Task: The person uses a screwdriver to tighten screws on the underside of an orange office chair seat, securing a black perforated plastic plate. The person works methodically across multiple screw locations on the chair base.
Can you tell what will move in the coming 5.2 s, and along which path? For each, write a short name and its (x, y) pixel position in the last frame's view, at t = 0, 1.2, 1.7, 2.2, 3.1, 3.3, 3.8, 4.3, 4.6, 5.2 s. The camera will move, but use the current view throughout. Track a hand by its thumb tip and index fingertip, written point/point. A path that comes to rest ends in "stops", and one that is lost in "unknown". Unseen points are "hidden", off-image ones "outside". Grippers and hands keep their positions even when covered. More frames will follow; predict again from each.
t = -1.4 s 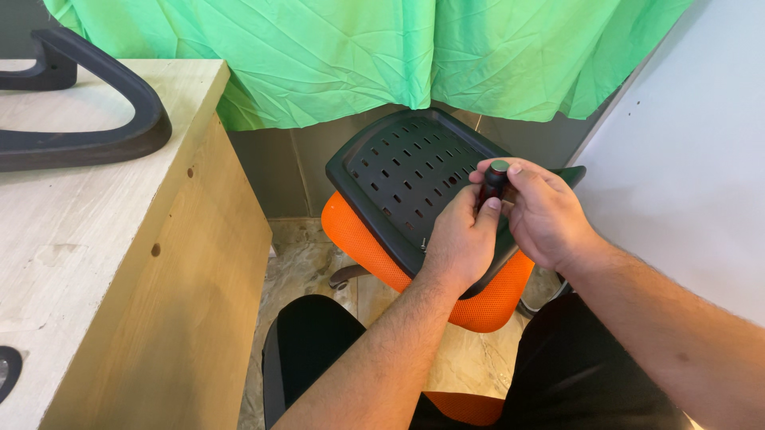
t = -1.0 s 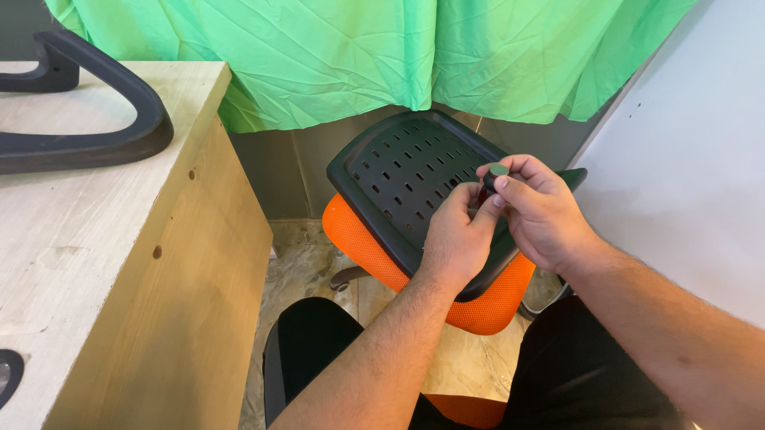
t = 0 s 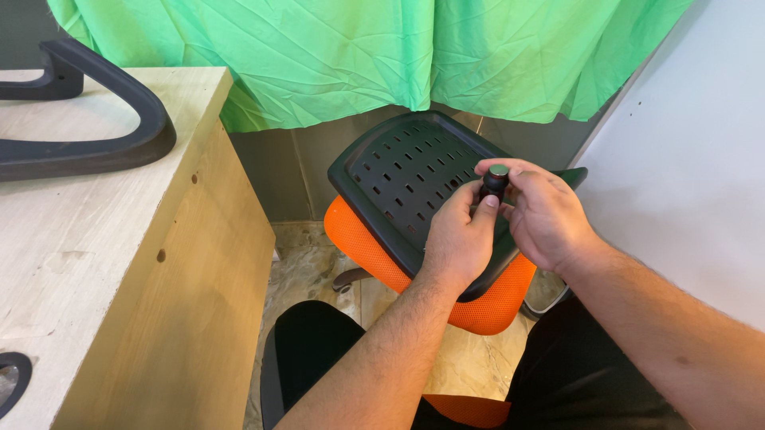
red and black screwdriver: (488, 197) (487, 199) (493, 214) (484, 216) stops
left hand: (496, 197)/(496, 182) (498, 201)/(493, 197) (485, 249)/(477, 232) (474, 265)/(469, 260) (473, 270)/(466, 270) (472, 264)/(468, 258) (474, 270)/(468, 268) (472, 267)/(469, 261) stops
right hand: (513, 171)/(487, 169) (513, 179)/(492, 169) (498, 190)/(487, 164) (493, 196)/(477, 165) (511, 182)/(490, 161) (497, 188)/(488, 169) (506, 190)/(490, 167) (500, 193)/(495, 169) stops

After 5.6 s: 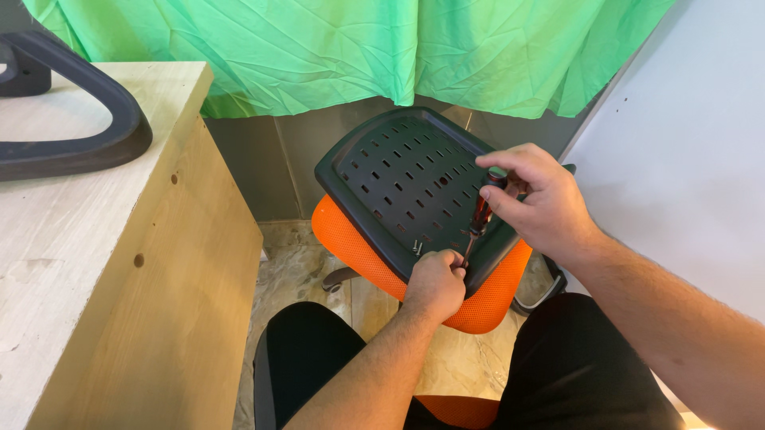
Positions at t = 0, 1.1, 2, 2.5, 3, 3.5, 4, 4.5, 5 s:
left hand: (464, 266)/(463, 258) (488, 215)/(478, 206) (483, 212)/(473, 192) (485, 218)/(473, 194) (488, 222)/(467, 195) (481, 221)/(460, 189) (483, 224)/(467, 198) stops
right hand: (490, 193)/(481, 165) (504, 176)/(481, 162) (509, 174)/(486, 170) (499, 180)/(485, 168) (492, 179)/(486, 171) (498, 183)/(487, 173) (494, 189)/(483, 171) (486, 189)/(487, 167) (496, 182)/(481, 171)

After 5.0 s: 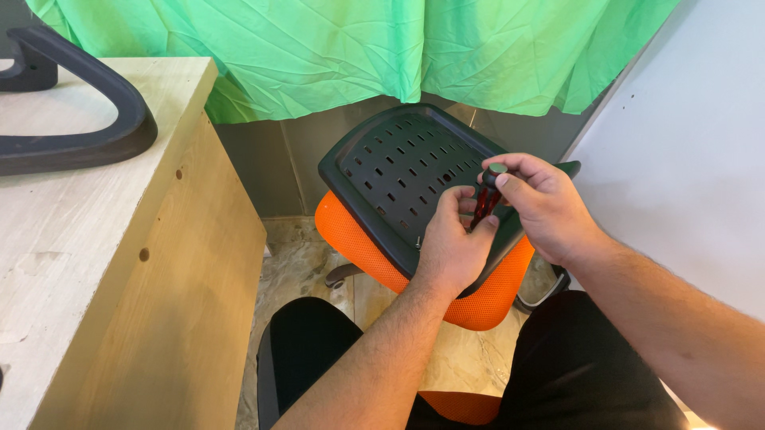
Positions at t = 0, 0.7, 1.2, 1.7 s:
left hand: (493, 219)/(473, 194) (494, 225)/(475, 199) (497, 223)/(473, 196) (467, 269)/(460, 262)
right hand: (500, 177)/(486, 167) (494, 185)/(489, 167) (493, 186)/(489, 166) (493, 192)/(483, 172)

